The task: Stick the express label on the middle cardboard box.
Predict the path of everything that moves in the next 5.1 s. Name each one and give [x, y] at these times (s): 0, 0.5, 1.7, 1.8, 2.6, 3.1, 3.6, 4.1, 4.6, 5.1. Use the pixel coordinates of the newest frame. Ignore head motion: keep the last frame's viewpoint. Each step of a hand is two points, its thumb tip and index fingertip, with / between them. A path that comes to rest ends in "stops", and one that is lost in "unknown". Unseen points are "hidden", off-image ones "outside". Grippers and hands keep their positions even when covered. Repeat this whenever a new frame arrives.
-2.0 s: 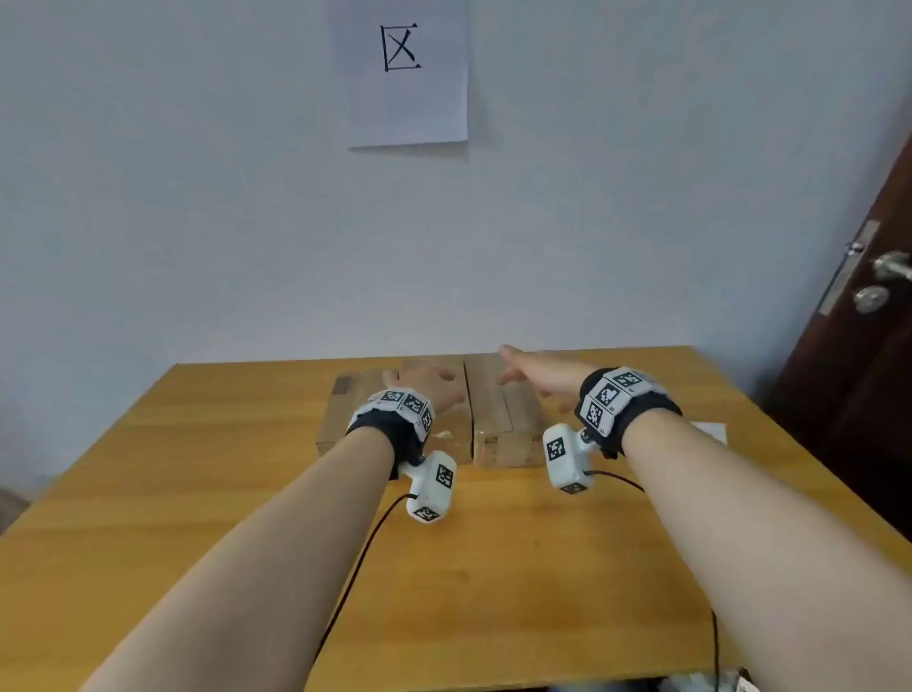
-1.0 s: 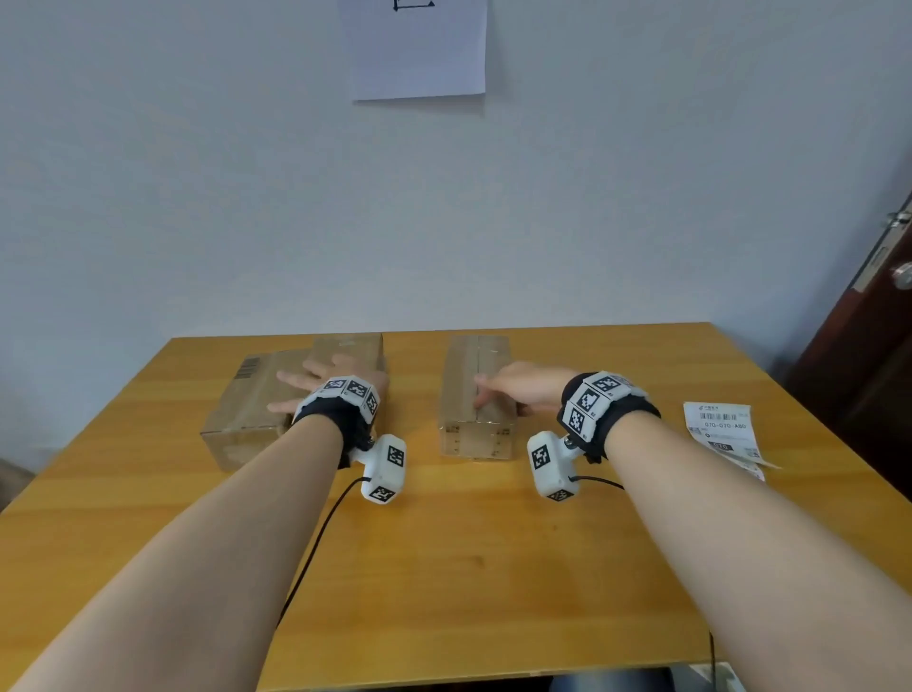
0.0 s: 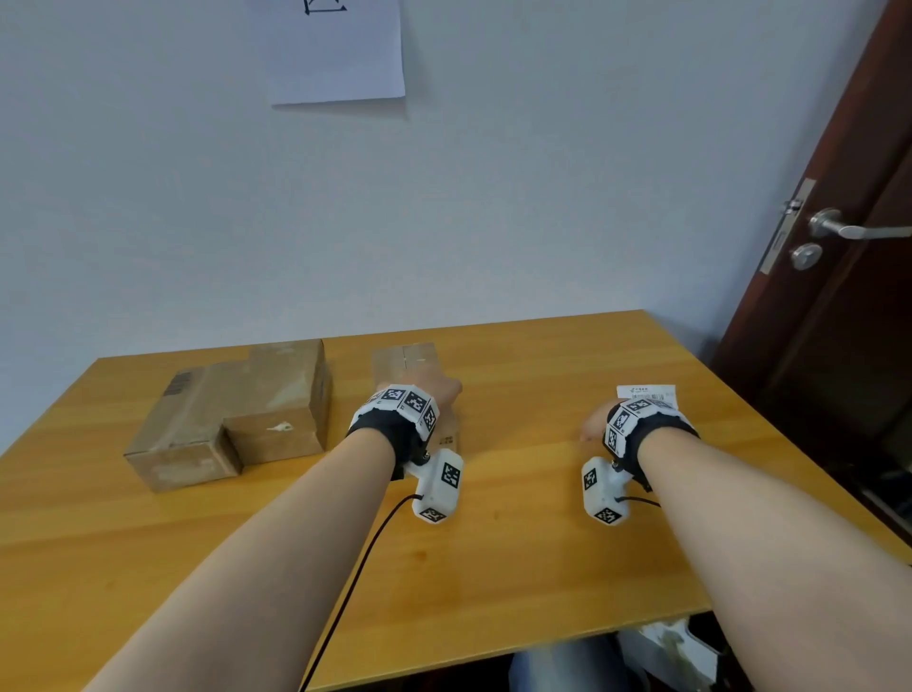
narrow taped cardboard box: [413, 382] [413, 384] [415, 421] stops
white express label marked 220: [648, 398] hidden [440, 361] [441, 365] [429, 366] [429, 367] [425, 376] [422, 377] stops
left hand: [457, 387]/[440, 401] [451, 380]/[436, 385] [424, 354]/[433, 366] [426, 358]/[433, 372] [433, 341]/[442, 335] [427, 323]/[438, 337] [429, 329]/[442, 341] [433, 330]/[440, 342] stops
right hand: [598, 432]/[606, 426] [567, 386]/[578, 398] [464, 322]/[465, 325] [467, 323]/[465, 332] [454, 329]/[453, 341] [444, 330]/[440, 338] [436, 326]/[446, 343] [444, 331]/[443, 343] [443, 340]/[442, 350] [446, 342]/[442, 352]

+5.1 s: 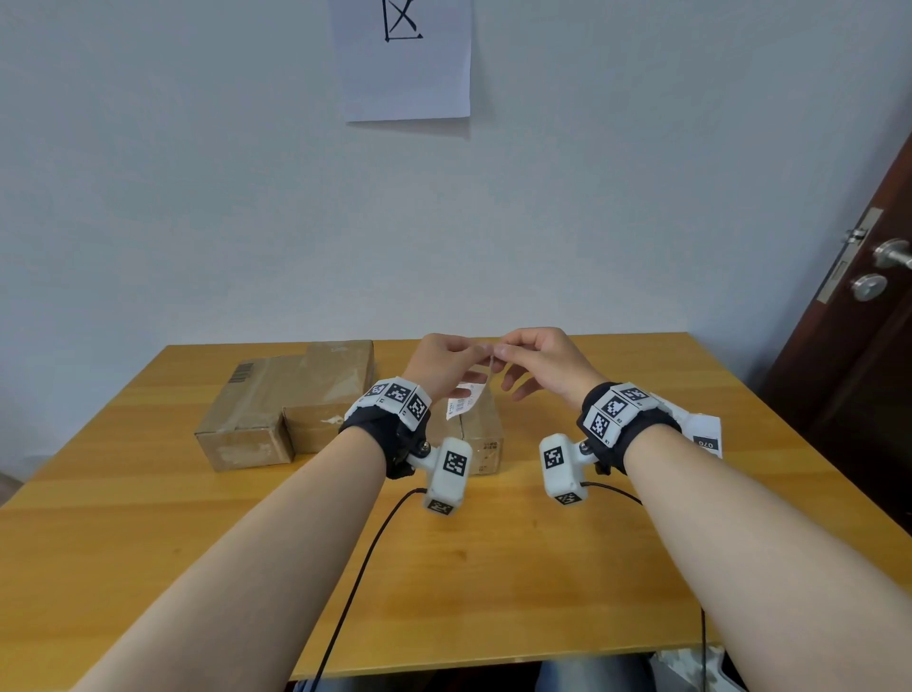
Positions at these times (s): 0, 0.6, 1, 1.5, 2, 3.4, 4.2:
white express label marked 220: [473, 387] [471, 391] [473, 388] [475, 381] [475, 378] [472, 357] [449, 338]
translucent white label backing paper: hidden hidden hidden [494, 343] [498, 352] [507, 349] [511, 336]
left hand: [488, 342]/[493, 353] [484, 347]/[490, 356] [487, 342]/[489, 361] [476, 348]/[478, 358] [465, 348]/[471, 358] [447, 350]/[461, 358] [413, 344]/[432, 344]
right hand: [498, 350]/[493, 359] [491, 345]/[493, 361] [493, 351]/[491, 362] [502, 353]/[494, 362] [517, 355]/[511, 363] [535, 357]/[531, 363] [546, 351]/[540, 355]

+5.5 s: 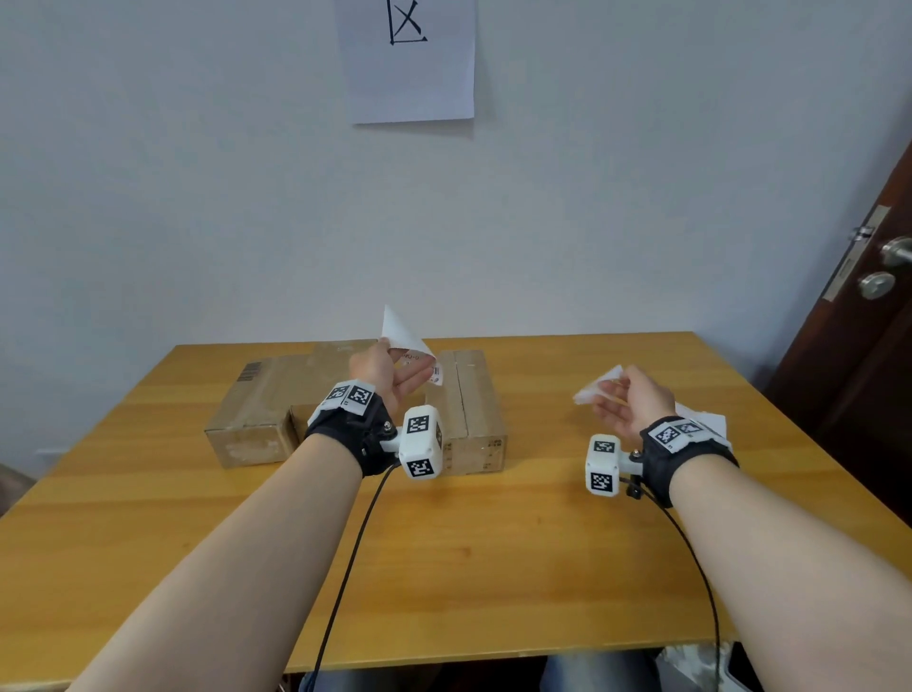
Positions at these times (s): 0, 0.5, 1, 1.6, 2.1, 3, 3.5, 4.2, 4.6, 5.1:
white express label marked 220: [408, 341] [422, 352] [495, 351] [490, 360] [471, 373] [463, 368] [463, 381] stops
translucent white label backing paper: [598, 384] [603, 354] hidden hidden hidden hidden hidden hidden [584, 391] [584, 391]
left hand: [392, 343]/[400, 348] [409, 352]/[418, 358] [475, 357]/[477, 361] [474, 370]/[476, 361] [443, 380]/[453, 374] [443, 401]/[444, 387] [449, 413]/[446, 404] [453, 417]/[451, 411] stops
right hand: [621, 373]/[613, 380] [588, 355]/[603, 346] [518, 318]/[501, 353] [498, 367]/[497, 360] [489, 348]/[486, 362] [480, 351]/[483, 352] [478, 361]/[482, 363] [476, 366]/[480, 367] [476, 366]/[481, 368] [477, 371]/[488, 362]

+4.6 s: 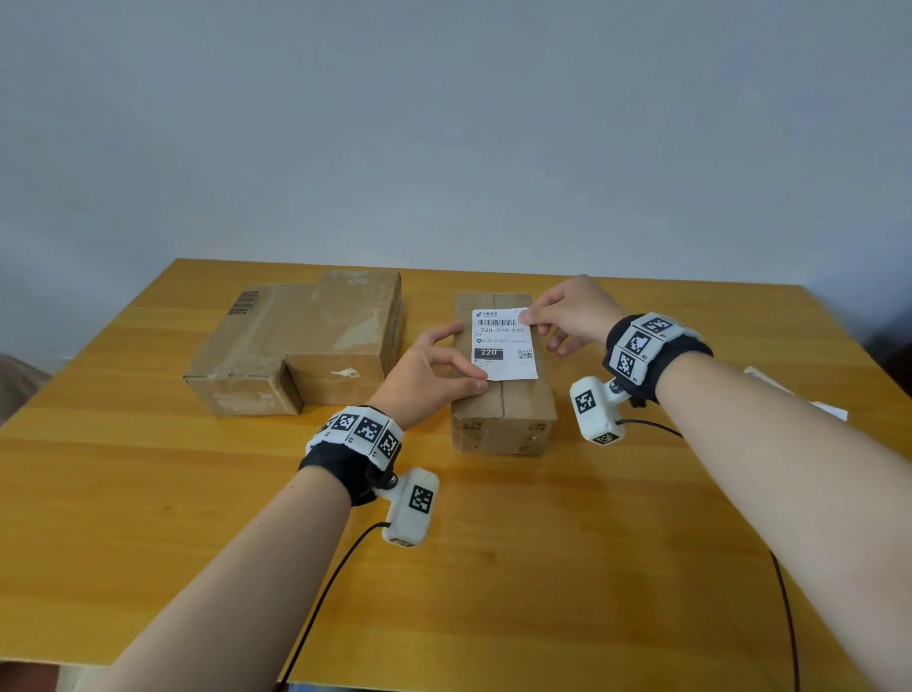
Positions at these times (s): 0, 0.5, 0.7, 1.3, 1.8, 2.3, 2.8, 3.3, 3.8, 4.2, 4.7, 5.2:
narrow taped cardboard box: [502, 378] [502, 378] [503, 386] [509, 433] [511, 443] [512, 443] [514, 444] [515, 445] [520, 446] [520, 447] [484, 454] [489, 404]
white express label marked 220: [503, 344] [504, 346] [506, 353] [514, 403] [514, 417] [516, 419] [517, 419] [519, 420] [522, 419] [522, 418] [497, 431] [487, 388]
left hand: [484, 386]/[483, 380] [485, 384]/[484, 379] [480, 372]/[483, 381] [493, 422]/[476, 376] [493, 434]/[477, 390] [494, 439]/[465, 413] [495, 446]/[466, 420] [495, 448]/[467, 420] [496, 448]/[469, 418] [496, 447]/[471, 412] [454, 415]/[440, 418] [396, 394]/[397, 394]
right hand: [521, 318]/[527, 321] [521, 325]/[537, 313] [526, 335]/[538, 319] [533, 337]/[542, 319] [470, 363]/[498, 345] [474, 361]/[509, 349] [485, 343]/[511, 350] [491, 330]/[523, 371] [509, 322]/[531, 350] [502, 312]/[536, 344] [492, 358]/[516, 346] [557, 362]/[584, 392]

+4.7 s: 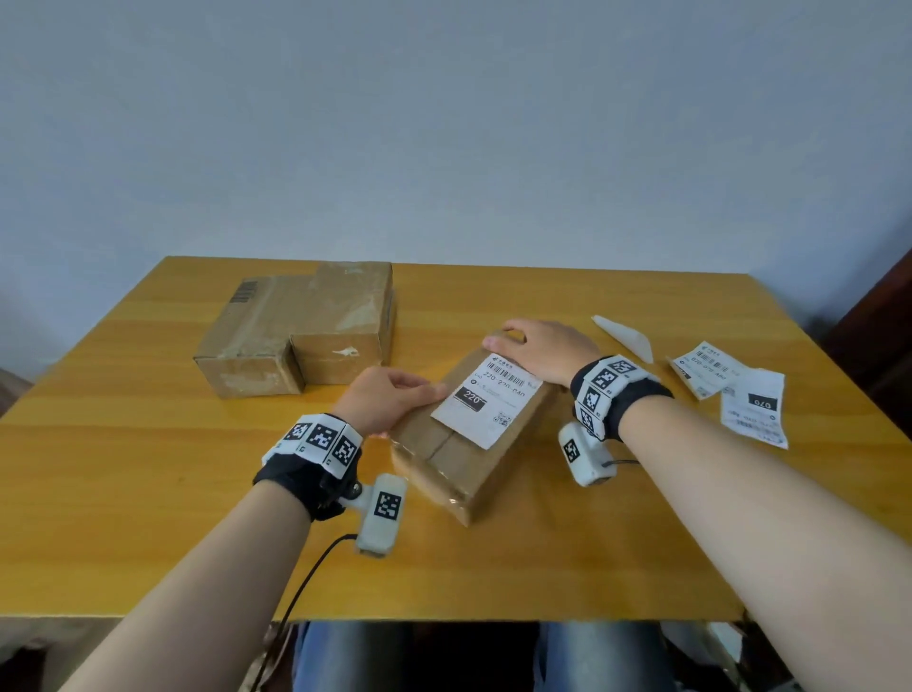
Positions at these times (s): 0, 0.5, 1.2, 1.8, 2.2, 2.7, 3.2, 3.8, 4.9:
narrow taped cardboard box: [475, 425] [477, 382] [477, 397] [496, 414] [496, 415] [498, 415] [499, 413] [499, 412] [519, 408]
white express label marked 220: [487, 399] [477, 360] [471, 367] [492, 389] [494, 389] [496, 390] [497, 386] [497, 386] [522, 380]
left hand: [450, 383]/[436, 389] [397, 365]/[397, 367] [459, 393]/[430, 376] [476, 407]/[456, 395] [478, 415]/[455, 403] [477, 418]/[455, 405] [477, 414]/[456, 407] [475, 416]/[458, 408] [441, 368]/[414, 348]
right hand: [481, 334]/[501, 327] [538, 337]/[563, 363] [507, 328]/[513, 318] [462, 350]/[490, 326] [470, 342]/[503, 331] [482, 326]/[504, 328] [486, 314]/[516, 351] [486, 299]/[521, 331] [564, 337]/[568, 348]

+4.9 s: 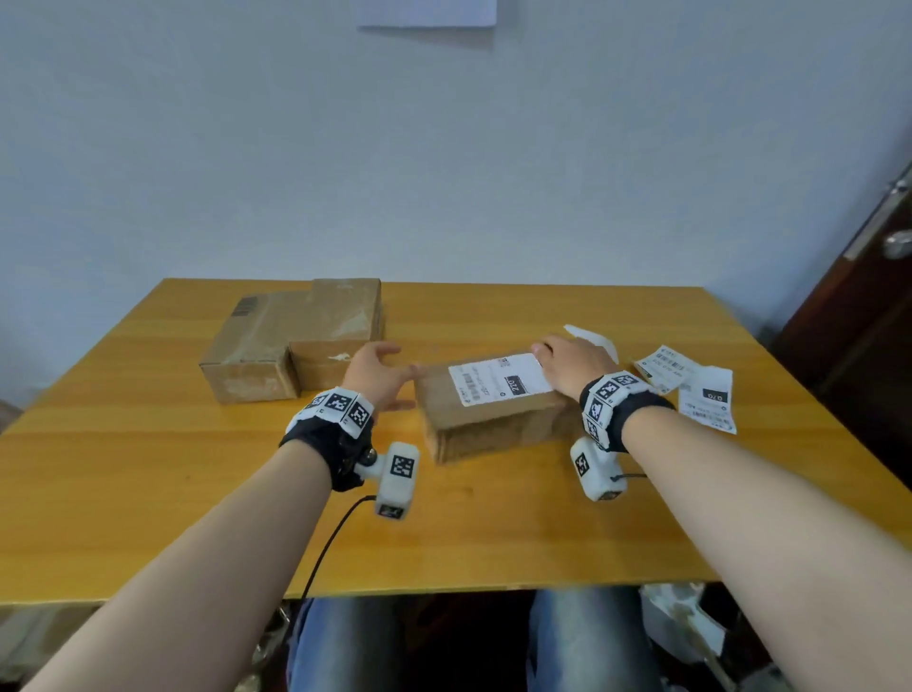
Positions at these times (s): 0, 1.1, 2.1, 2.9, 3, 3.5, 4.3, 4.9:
narrow taped cardboard box: [499, 404] [461, 423] [464, 430] [460, 431] [458, 431] [456, 428] [481, 413] [493, 392]
white express label marked 220: [500, 378] [465, 397] [469, 406] [462, 408] [461, 408] [460, 406] [493, 386] [486, 366]
left hand: [428, 367]/[403, 351] [438, 344]/[436, 326] [471, 354]/[444, 346] [445, 334]/[441, 350] [442, 328]/[438, 339] [451, 322]/[441, 323] [487, 451]/[492, 407] [447, 379]/[473, 366]
right hand: [536, 339]/[541, 351] [475, 375]/[481, 377] [475, 349]/[486, 350] [475, 350]/[481, 364] [474, 350]/[482, 364] [475, 349]/[481, 363] [522, 358]/[548, 358] [512, 380]/[544, 387]

